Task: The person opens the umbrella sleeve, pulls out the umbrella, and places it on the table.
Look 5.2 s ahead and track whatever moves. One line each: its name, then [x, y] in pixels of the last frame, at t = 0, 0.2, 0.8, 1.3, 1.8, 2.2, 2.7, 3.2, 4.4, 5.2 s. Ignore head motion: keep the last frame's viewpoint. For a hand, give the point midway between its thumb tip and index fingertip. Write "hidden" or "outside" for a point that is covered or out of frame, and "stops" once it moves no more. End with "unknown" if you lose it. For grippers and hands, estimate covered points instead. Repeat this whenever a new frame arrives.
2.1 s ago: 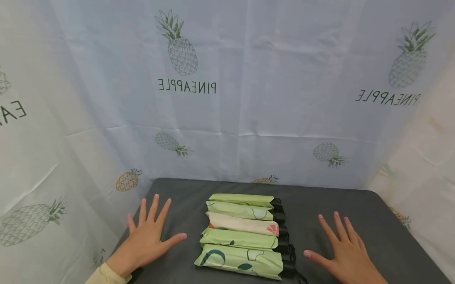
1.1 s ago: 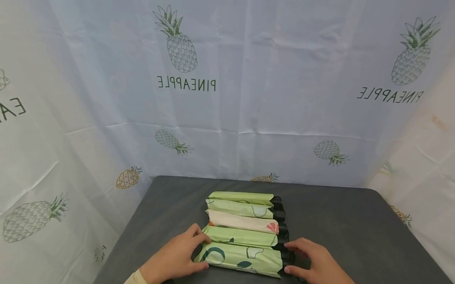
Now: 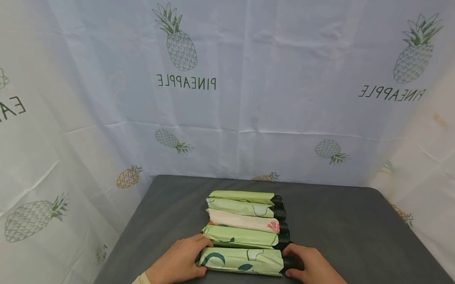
light green avocado-print umbrella sleeve: [242, 260] [241, 259] [243, 213] [245, 202] stops
black folding umbrella with red tip: [290, 264] [290, 261] [291, 217] [289, 206] [289, 203] [290, 204] [292, 203] [293, 205] stops
left hand: [210, 265] [210, 263] [214, 213] [219, 196] stops
right hand: [285, 270] [286, 266] [287, 220] [285, 206] [284, 202] [285, 202] [289, 203] [290, 203] [298, 203] [306, 201]

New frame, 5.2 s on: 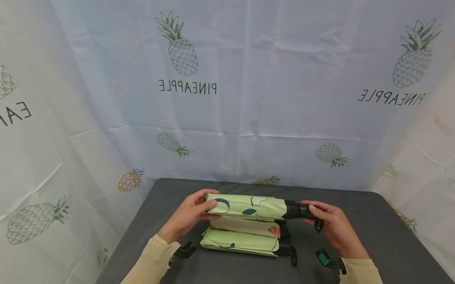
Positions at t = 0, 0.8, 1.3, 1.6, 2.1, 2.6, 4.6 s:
light green avocado-print umbrella sleeve: [246, 207] [244, 206] [247, 207] [248, 207] [248, 208] [247, 208] [244, 249]
black folding umbrella with red tip: [296, 211] [298, 210] [303, 213] [304, 213] [305, 214] [307, 215] [330, 206]
left hand: [218, 199] [216, 198] [217, 199] [217, 200] [217, 200] [217, 200] [211, 233]
right hand: [307, 205] [313, 206] [320, 208] [323, 208] [326, 209] [331, 211] [368, 212]

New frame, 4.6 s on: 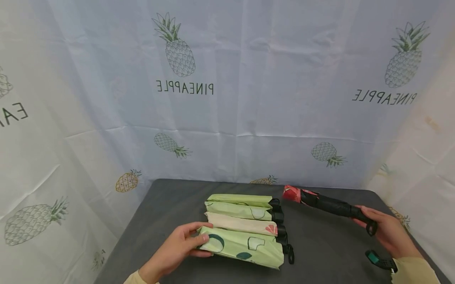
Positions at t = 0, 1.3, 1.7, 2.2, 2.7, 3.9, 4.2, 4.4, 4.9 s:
light green avocado-print umbrella sleeve: [242, 247] [246, 271] stops
green leaf-print umbrella sleeve: [237, 241] [237, 241] [237, 241] [238, 241] [239, 239] [244, 206] stops
black folding umbrella with yellow tip: [287, 248] [287, 248] [287, 248] [282, 247] [283, 246] [291, 207] [292, 209] stops
left hand: [209, 232] [199, 244] [206, 244] [207, 245] [207, 240] [217, 207] stops
right hand: [363, 210] [351, 207] [293, 241] [281, 251] [282, 248] [290, 207] [287, 209] [288, 210] [293, 210]

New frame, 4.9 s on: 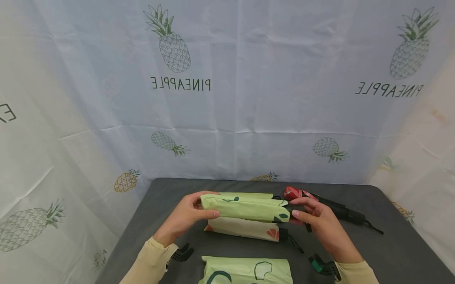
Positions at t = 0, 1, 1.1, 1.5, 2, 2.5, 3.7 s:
green leaf-print umbrella sleeve: [245, 207] [247, 207] [247, 207] [245, 205] [244, 202] [242, 201] [235, 198]
black folding umbrella with yellow tip: [296, 209] [300, 212] [301, 213] [302, 210] [306, 209] [307, 208] [310, 206]
left hand: [218, 207] [219, 204] [219, 202] [216, 201] [215, 201] [214, 200] [207, 197]
right hand: [294, 208] [309, 206] [310, 206] [317, 203] [327, 202] [334, 202] [348, 203]

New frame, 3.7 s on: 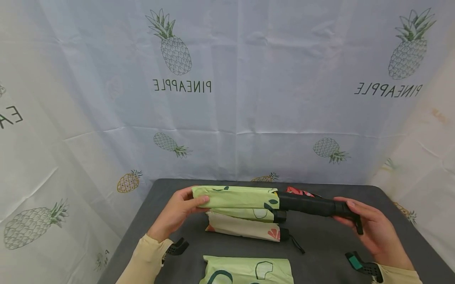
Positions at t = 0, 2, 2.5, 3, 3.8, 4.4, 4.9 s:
green leaf-print umbrella sleeve: [236, 198] [238, 247] [237, 249] [236, 232] stops
black folding umbrella with yellow tip: [309, 205] [352, 224] [345, 226] [351, 229] stops
cream umbrella sleeve with pink fruit print: [243, 227] [243, 227] [243, 227] [243, 227] [243, 225] [240, 210] [243, 204]
black folding umbrella: [284, 234] [284, 234] [284, 234] [284, 234] [284, 234] [285, 215] [291, 205]
left hand: [208, 197] [211, 237] [217, 240] [204, 218] [211, 231] [209, 213] [216, 201]
right hand: [348, 202] [398, 230] [387, 239] unknown

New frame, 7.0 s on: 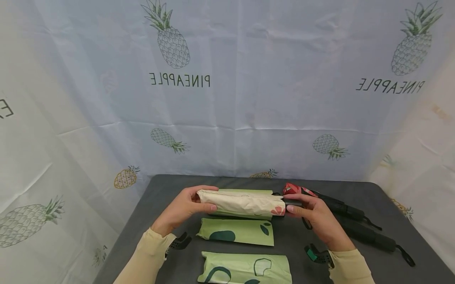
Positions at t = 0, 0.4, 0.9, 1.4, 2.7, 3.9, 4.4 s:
cream umbrella sleeve with pink fruit print: [242, 203] [243, 202] [241, 201] [239, 199] [235, 198] [233, 196] [231, 195]
left hand: [216, 200] [216, 200] [214, 198] [212, 197] [207, 196] [205, 195] [203, 194]
right hand: [287, 203] [289, 202] [292, 201] [296, 200] [308, 197] [318, 195] [321, 196]

